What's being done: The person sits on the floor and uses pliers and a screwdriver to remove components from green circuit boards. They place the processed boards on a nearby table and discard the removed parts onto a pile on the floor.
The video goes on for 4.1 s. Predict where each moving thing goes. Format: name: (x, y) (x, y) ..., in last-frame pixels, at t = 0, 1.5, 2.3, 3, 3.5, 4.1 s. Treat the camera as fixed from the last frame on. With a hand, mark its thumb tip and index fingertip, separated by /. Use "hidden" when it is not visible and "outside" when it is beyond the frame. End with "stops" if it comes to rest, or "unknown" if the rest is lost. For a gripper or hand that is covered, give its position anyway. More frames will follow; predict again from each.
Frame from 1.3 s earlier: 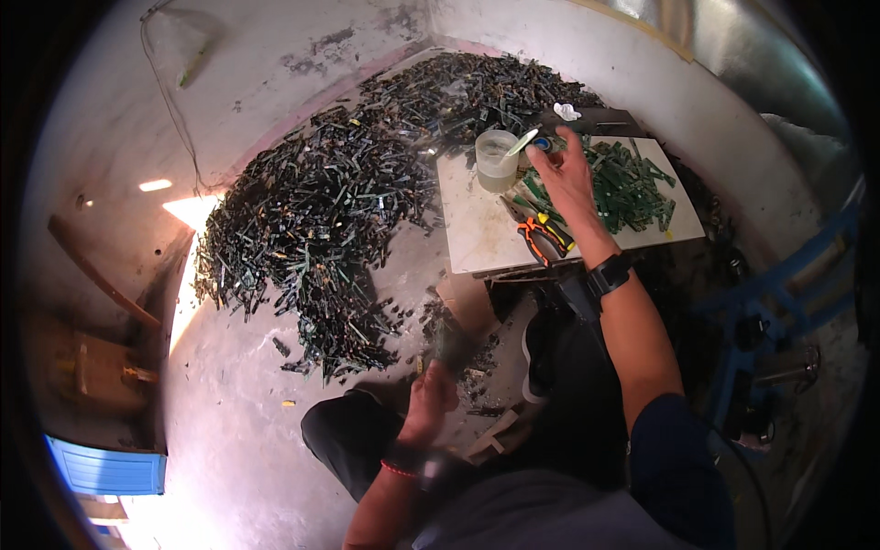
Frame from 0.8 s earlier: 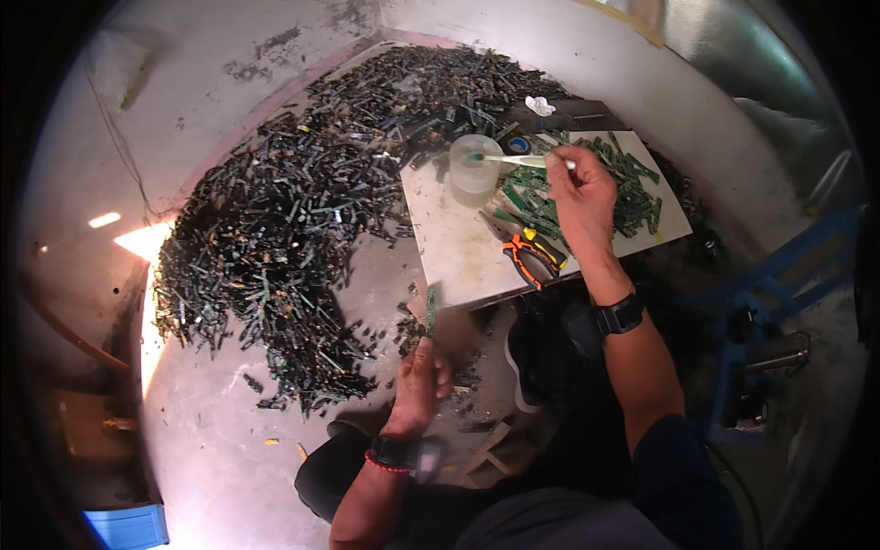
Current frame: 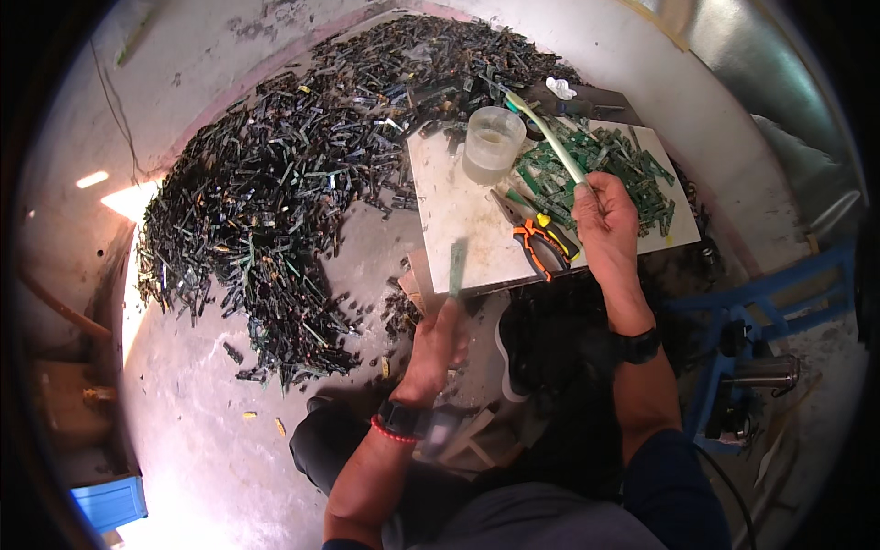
pale green toothbrush: (551, 139) (536, 155) (548, 147) (514, 247) (512, 256) (508, 269)
narrow green circuit board strip: (457, 268) (467, 264) (475, 266) (469, 270) (464, 266) (471, 270)
left hand: (449, 302)/(463, 323) (445, 294)/(459, 318) (450, 295)/(461, 317) (443, 287)/(452, 314) (439, 288)/(448, 313) (434, 288)/(447, 312)
right hand: (577, 187)/(579, 189) (564, 201)/(563, 193) (577, 190)/(567, 187) (564, 247)/(562, 253) (557, 254)/(558, 257) (550, 263)/(551, 268)

